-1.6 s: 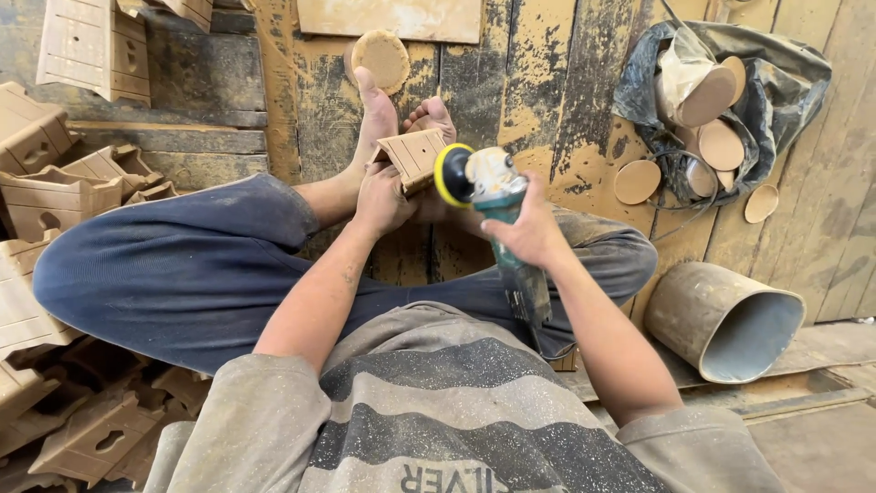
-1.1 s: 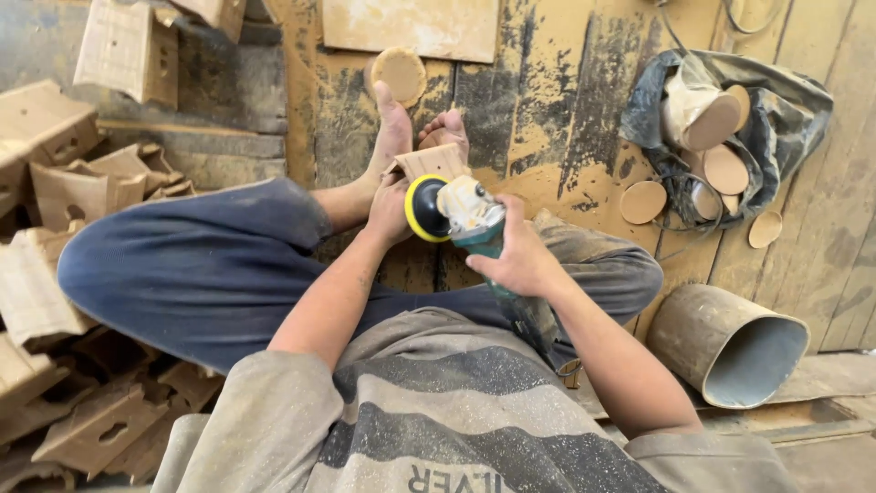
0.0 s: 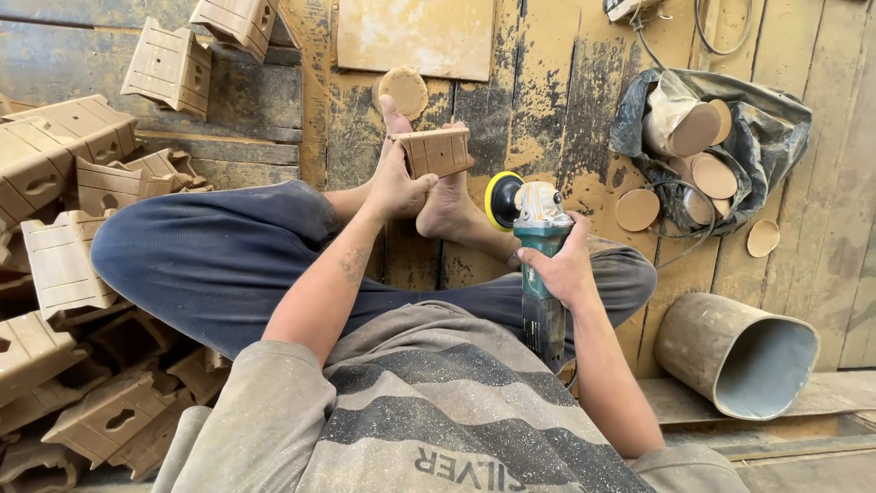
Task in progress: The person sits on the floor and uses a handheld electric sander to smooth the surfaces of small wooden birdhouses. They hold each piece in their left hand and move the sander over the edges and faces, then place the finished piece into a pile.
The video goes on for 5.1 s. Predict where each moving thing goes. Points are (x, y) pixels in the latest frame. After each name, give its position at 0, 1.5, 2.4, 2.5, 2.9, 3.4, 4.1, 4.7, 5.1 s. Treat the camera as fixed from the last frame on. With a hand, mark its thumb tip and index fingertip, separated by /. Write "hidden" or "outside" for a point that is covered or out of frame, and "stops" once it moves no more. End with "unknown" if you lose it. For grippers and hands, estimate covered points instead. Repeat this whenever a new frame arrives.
teal electric sander with yellow disc: (539, 238) (535, 230) (540, 234) (539, 234) (543, 244) (540, 240) (517, 240) (527, 250) (529, 242)
small wooden birdhouse: (434, 151) (431, 153) (431, 171) (432, 179) (424, 174) (229, 0) outside stops
small wooden birdhouse: (168, 68) (168, 68) (168, 68) (168, 68) (168, 68) (168, 68) (168, 68) (165, 82) (373, 141)
left hand: (434, 172)/(421, 138) (431, 180)/(413, 141) (439, 184)/(422, 177) (433, 187)/(420, 173) (434, 189)/(411, 162) (285, 36)/(240, 6) (172, 73)/(135, 79) (147, 90)/(143, 104) (351, 132)/(358, 139)
right hand: (518, 246)/(565, 211) (516, 240)/(563, 200) (519, 246)/(567, 208) (518, 249)/(564, 210) (520, 253)/(569, 213) (523, 256)/(568, 213) (500, 258)/(541, 212) (504, 264)/(548, 220) (508, 250)/(551, 208)

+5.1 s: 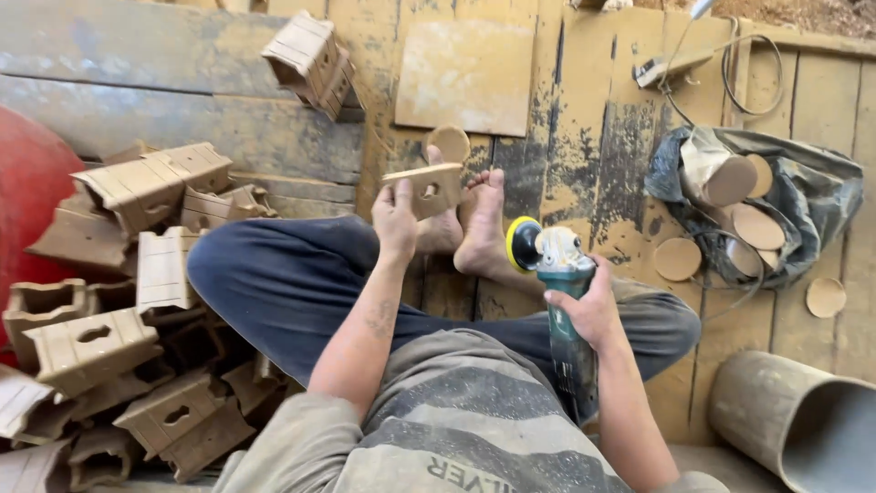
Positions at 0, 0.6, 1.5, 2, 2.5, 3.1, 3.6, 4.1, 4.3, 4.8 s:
teal electric sander with yellow disc: (564, 282) (559, 277) (561, 266) (524, 234) (511, 229) (509, 242) (538, 241) (501, 253) (503, 253) (531, 250)
small wooden birdhouse: (424, 189) (464, 210) (474, 201) (456, 204) (455, 204) (457, 202) (470, 218) (470, 209) (472, 212) (472, 219)
left hand: (406, 181)/(411, 187) (466, 221)/(458, 202) (476, 215)/(470, 192) (481, 235)/(481, 207) (480, 242)/(479, 224) (489, 228)/(484, 192) (481, 247)/(473, 237) (475, 248)/(472, 240) (474, 250)/(470, 243) (471, 249)/(466, 245)
right hand: (543, 288)/(586, 252) (538, 287)/(582, 251) (541, 275)/(584, 242) (503, 249)/(541, 206) (494, 244)/(530, 202) (495, 259)/(528, 214) (523, 252)/(559, 219) (489, 268)/(520, 224) (489, 269)/(522, 226) (512, 263)/(547, 227)

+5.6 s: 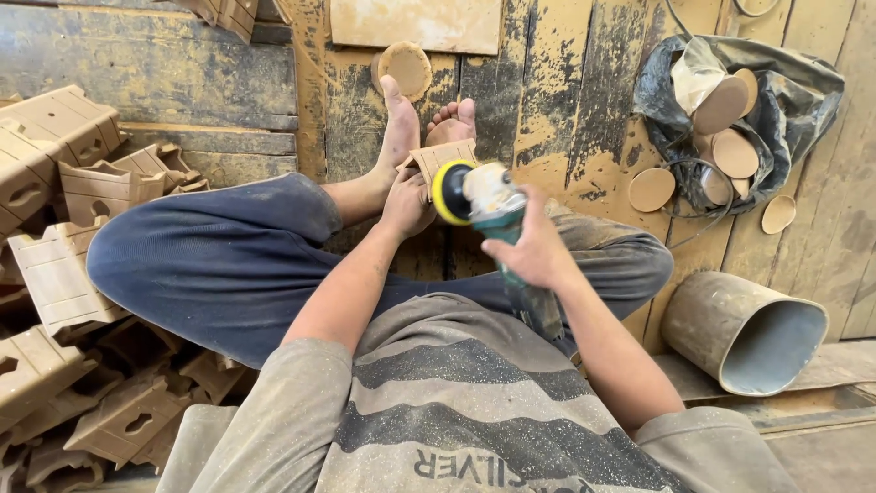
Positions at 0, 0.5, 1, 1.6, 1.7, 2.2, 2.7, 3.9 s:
teal electric sander with yellow disc: (498, 222) (548, 207) (541, 215) (476, 198) (482, 194) (530, 201) (491, 210) (523, 212)
small wooden birdhouse: (438, 163) (447, 171) (442, 153) (409, 144) (410, 144) (440, 155) (425, 152) (438, 169)
left hand: (438, 198)/(434, 198) (465, 212)/(451, 170) (451, 178)/(427, 141) (455, 186)/(453, 129) (444, 189)/(440, 174) (447, 191)/(447, 173) (443, 196)/(437, 194) (440, 204)/(435, 196)
right hand: (481, 244)/(515, 190) (530, 221)/(574, 182) (523, 227)/(570, 185) (461, 219)/(496, 161) (469, 214)/(502, 158) (511, 216)/(555, 174) (477, 232)/(511, 175) (503, 231)/(542, 186)

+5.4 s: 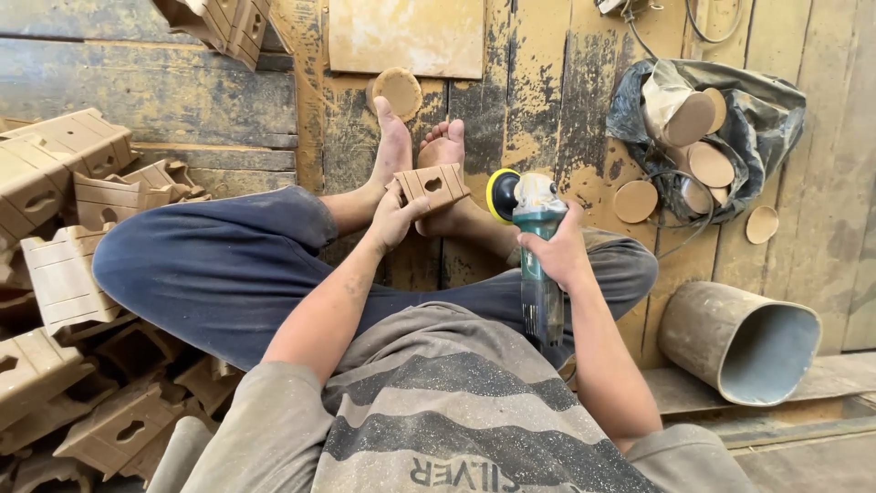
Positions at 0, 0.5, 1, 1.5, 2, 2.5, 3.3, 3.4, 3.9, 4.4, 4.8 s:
teal electric sander with yellow disc: (537, 223) (506, 209) (460, 203) (519, 199) (479, 220) (475, 231) (463, 241) (458, 244) (525, 223) (522, 224) (469, 203)
small wooden birdhouse: (433, 188) (424, 174) (399, 164) (431, 180) (420, 174) (426, 176) (432, 181) (436, 182) (432, 185) (424, 172) (403, 159)
left hand: (426, 197)/(420, 180) (439, 201)/(422, 162) (442, 205)/(433, 161) (434, 212)/(432, 199) (440, 210)/(432, 205) (433, 220)/(424, 216) (436, 217)/(429, 216) (436, 219)/(429, 217) (438, 218)/(432, 197) (433, 191)/(416, 159) (434, 204)/(432, 169)
right hand: (517, 234)/(562, 202) (484, 223)/(524, 174) (449, 220)/(480, 165) (497, 213)/(538, 175) (462, 239)/(493, 185) (460, 248)/(491, 196) (451, 261)/(477, 206) (445, 266)/(472, 206) (506, 239)/(548, 204) (500, 240)/(543, 198) (453, 221)/(488, 166)

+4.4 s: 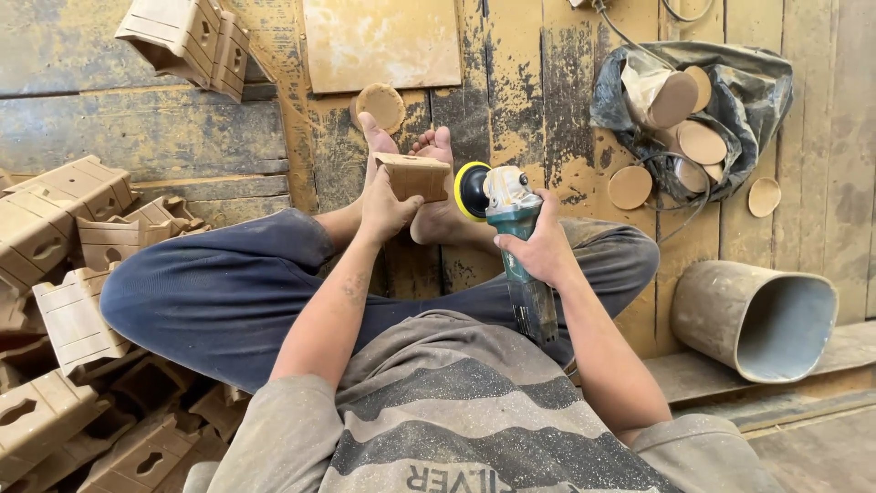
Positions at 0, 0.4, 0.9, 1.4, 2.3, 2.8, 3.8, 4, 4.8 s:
teal electric sander with yellow disc: (513, 219) (457, 203) (487, 198) (445, 216) (478, 220) (453, 240) (512, 213) (495, 203) (524, 212)
small wooden birdhouse: (413, 178) (391, 166) (407, 179) (399, 171) (413, 186) (413, 185) (413, 178) (407, 176) (241, 132)
left hand: (424, 195)/(404, 166) (426, 208)/(421, 173) (422, 210)/(417, 193) (386, 148)/(431, 134) (424, 221)/(414, 222) (420, 222)/(413, 221) (424, 202)/(396, 176) (418, 198)/(396, 166) (232, 122)/(159, 123)
right hand: (492, 237)/(532, 191) (443, 223)/(473, 165) (469, 212)/(502, 166) (440, 239)/(460, 182) (466, 237)/(490, 186) (444, 260)/(468, 206) (493, 230)/(531, 184) (478, 221)/(515, 169) (502, 227)/(542, 178)

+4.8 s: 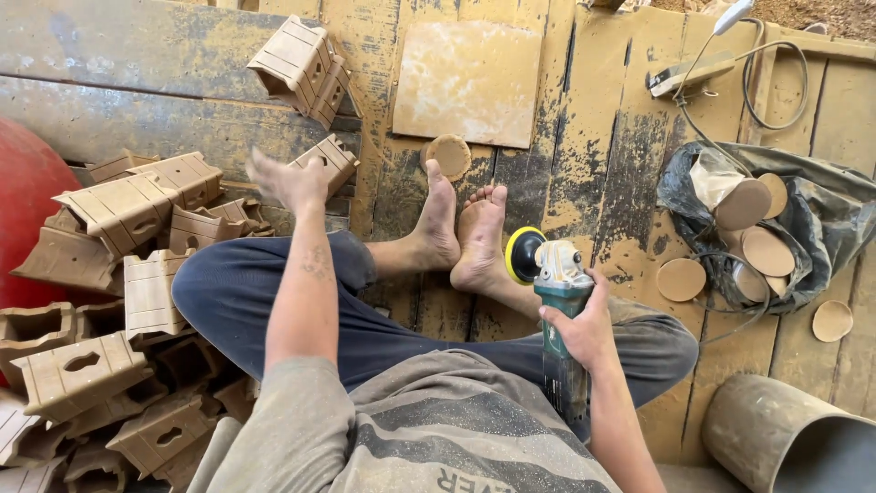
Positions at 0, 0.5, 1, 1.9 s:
small wooden birdhouse: (290, 63) (301, 63) (261, 124) (258, 137)
left hand: (317, 156)/(258, 147) (308, 85)/(279, 60) (267, 132)/(239, 119) (322, 126)/(286, 80)
right hand: (538, 306)/(586, 266) (535, 325)/(575, 284) (532, 322)/(579, 279) (553, 319)/(596, 276)

